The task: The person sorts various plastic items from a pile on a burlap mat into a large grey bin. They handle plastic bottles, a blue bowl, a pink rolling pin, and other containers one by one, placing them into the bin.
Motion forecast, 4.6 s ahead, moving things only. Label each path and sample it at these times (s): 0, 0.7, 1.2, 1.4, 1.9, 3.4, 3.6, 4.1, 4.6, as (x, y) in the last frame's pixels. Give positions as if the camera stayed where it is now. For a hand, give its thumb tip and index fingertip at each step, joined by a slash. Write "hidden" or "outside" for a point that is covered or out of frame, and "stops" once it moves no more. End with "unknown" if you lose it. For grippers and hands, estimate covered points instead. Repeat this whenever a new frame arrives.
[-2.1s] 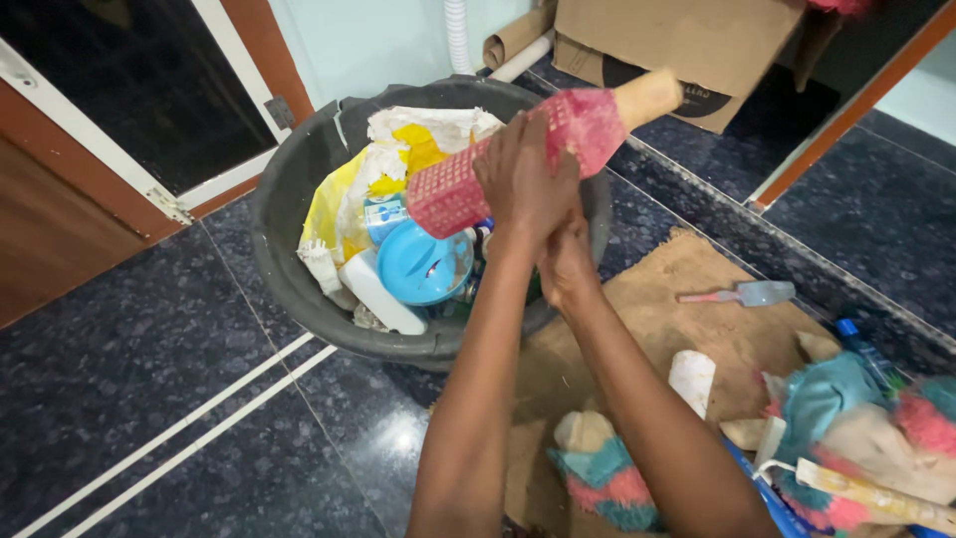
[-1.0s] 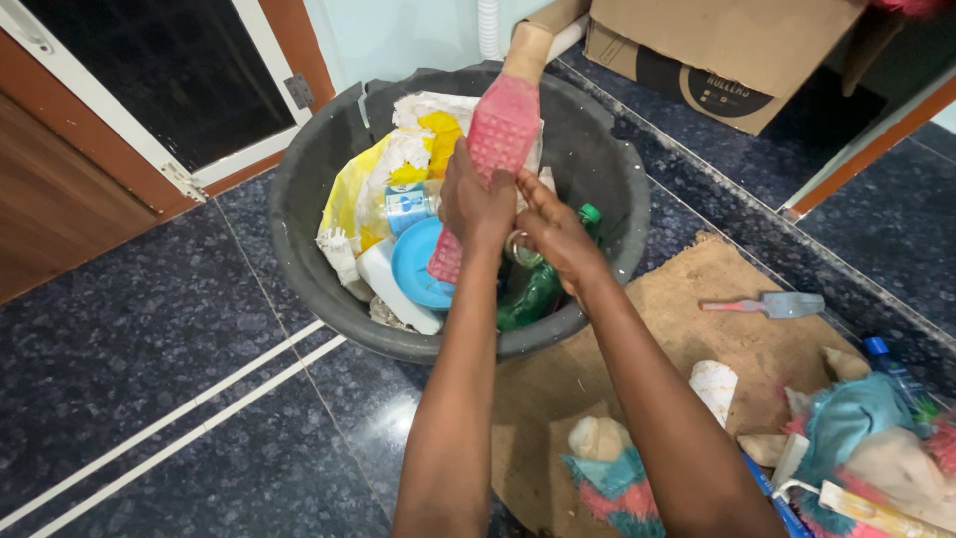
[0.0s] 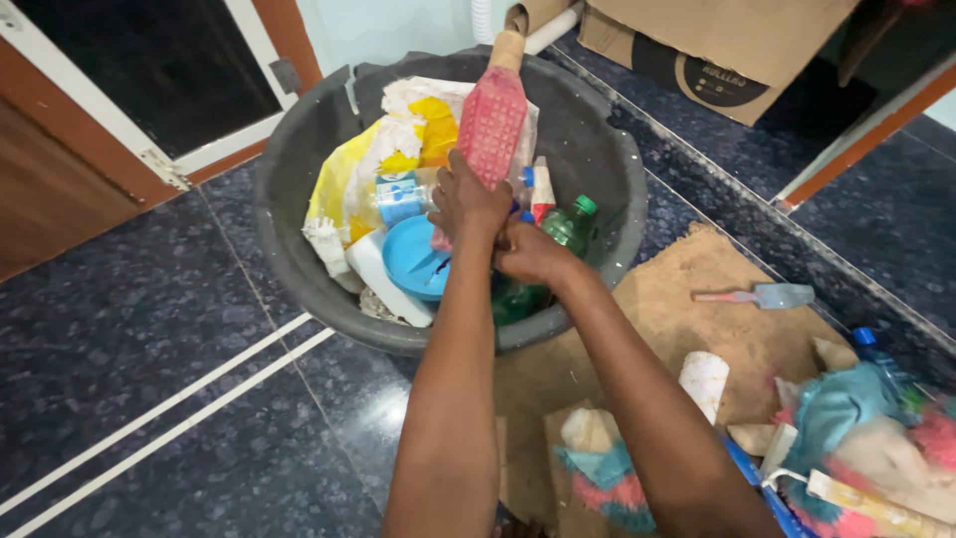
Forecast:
pink textured bottle with tan neck: (485, 142) (477, 145) (451, 155) (438, 155) (432, 152) (442, 144) stops
blue plastic bowl: (420, 257) (420, 257) (454, 271) (455, 273) (448, 281) (433, 265) stops
left hand: (504, 189)/(453, 151) (489, 197)/(448, 143) (425, 180)/(437, 128) (419, 160)/(426, 122) (425, 177)/(418, 133) (506, 224)/(486, 185) (512, 233)/(494, 194) (551, 237)/(529, 189) (674, 243)/(665, 202)
right hand: (487, 258)/(472, 238) (497, 257)/(487, 242) (490, 264)/(486, 236) (488, 260)/(484, 232) (486, 264)/(485, 236) (515, 253)/(507, 192) (515, 256)/(518, 198) (552, 257)/(559, 198) (666, 275)/(681, 209)

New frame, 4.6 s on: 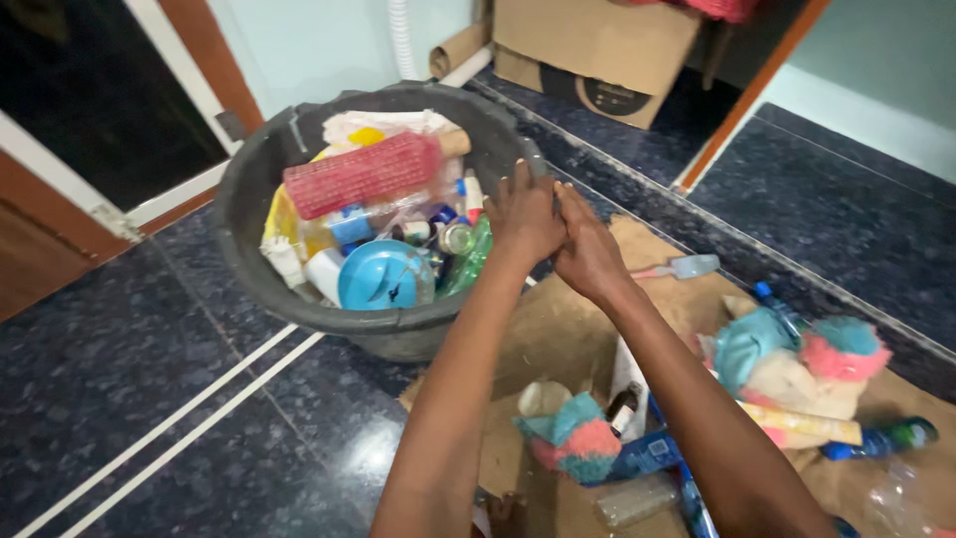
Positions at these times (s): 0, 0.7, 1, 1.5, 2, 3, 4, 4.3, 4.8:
left hand: (562, 213)/(551, 183) (747, 282)/(745, 238) (829, 326)/(828, 287) (906, 386)/(898, 342) (952, 447)/(941, 407) outside/(946, 480) outside/(896, 508) outside/(885, 505) outside/(874, 511)
right hand: (558, 238)/(559, 183) (738, 300)/(762, 244) (825, 348)/(856, 287) (903, 400)/(929, 350) outside outside outside outside outside

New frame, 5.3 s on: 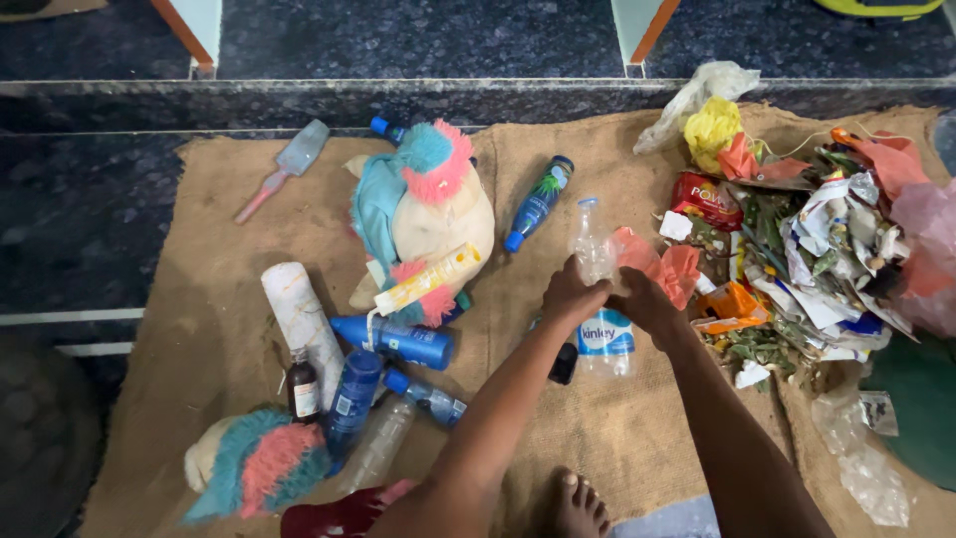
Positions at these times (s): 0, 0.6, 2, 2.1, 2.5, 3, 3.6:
clear Kinley water bottle: (599, 291) (530, 407) outside outside outside outside outside
left hand: (606, 285)/(578, 258) (578, 234)/(559, 219) (377, 175)/(379, 155) (364, 175)/(364, 157) (280, 190)/(286, 169) (202, 205)/(215, 180) (90, 229)/(113, 207)
right hand: (601, 301)/(611, 282) (571, 260)/(606, 219) (406, 235)/(414, 168) (390, 238)/(400, 170) (311, 260)/(319, 188) (231, 270)/(244, 201) (98, 306)/(117, 229)

